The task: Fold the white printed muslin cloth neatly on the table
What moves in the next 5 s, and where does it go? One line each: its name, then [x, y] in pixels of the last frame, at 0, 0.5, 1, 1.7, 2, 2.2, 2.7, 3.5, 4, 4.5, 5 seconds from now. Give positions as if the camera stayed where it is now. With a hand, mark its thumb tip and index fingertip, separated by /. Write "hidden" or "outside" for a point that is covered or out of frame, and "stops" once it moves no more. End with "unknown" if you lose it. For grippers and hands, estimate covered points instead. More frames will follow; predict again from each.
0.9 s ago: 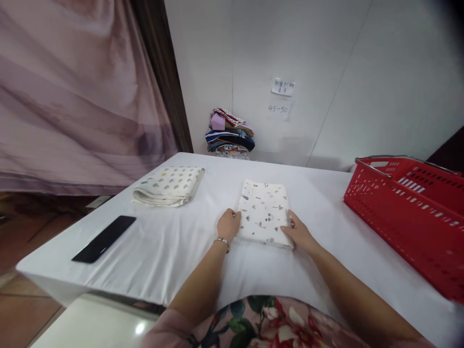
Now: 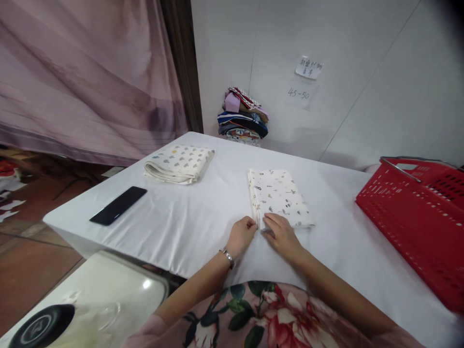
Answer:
left hand: [255, 226]/[256, 228] [256, 229]/[258, 230] [257, 216]/[257, 219] [258, 208]/[256, 211] [257, 201]/[256, 206] [258, 200]/[255, 204] [256, 196]/[253, 195] [263, 182]/[260, 176] [254, 174]/[251, 172] [250, 176]/[246, 173] [254, 174]/[255, 170]
right hand: [265, 232]/[262, 219] [267, 228]/[262, 220] [263, 231]/[259, 220] [263, 232]/[256, 221] [264, 233]/[256, 221] [263, 234]/[256, 221] [263, 236]/[254, 222] [261, 239]/[253, 221] [287, 195]/[284, 186] [278, 169]/[283, 169] [280, 166]/[277, 152]

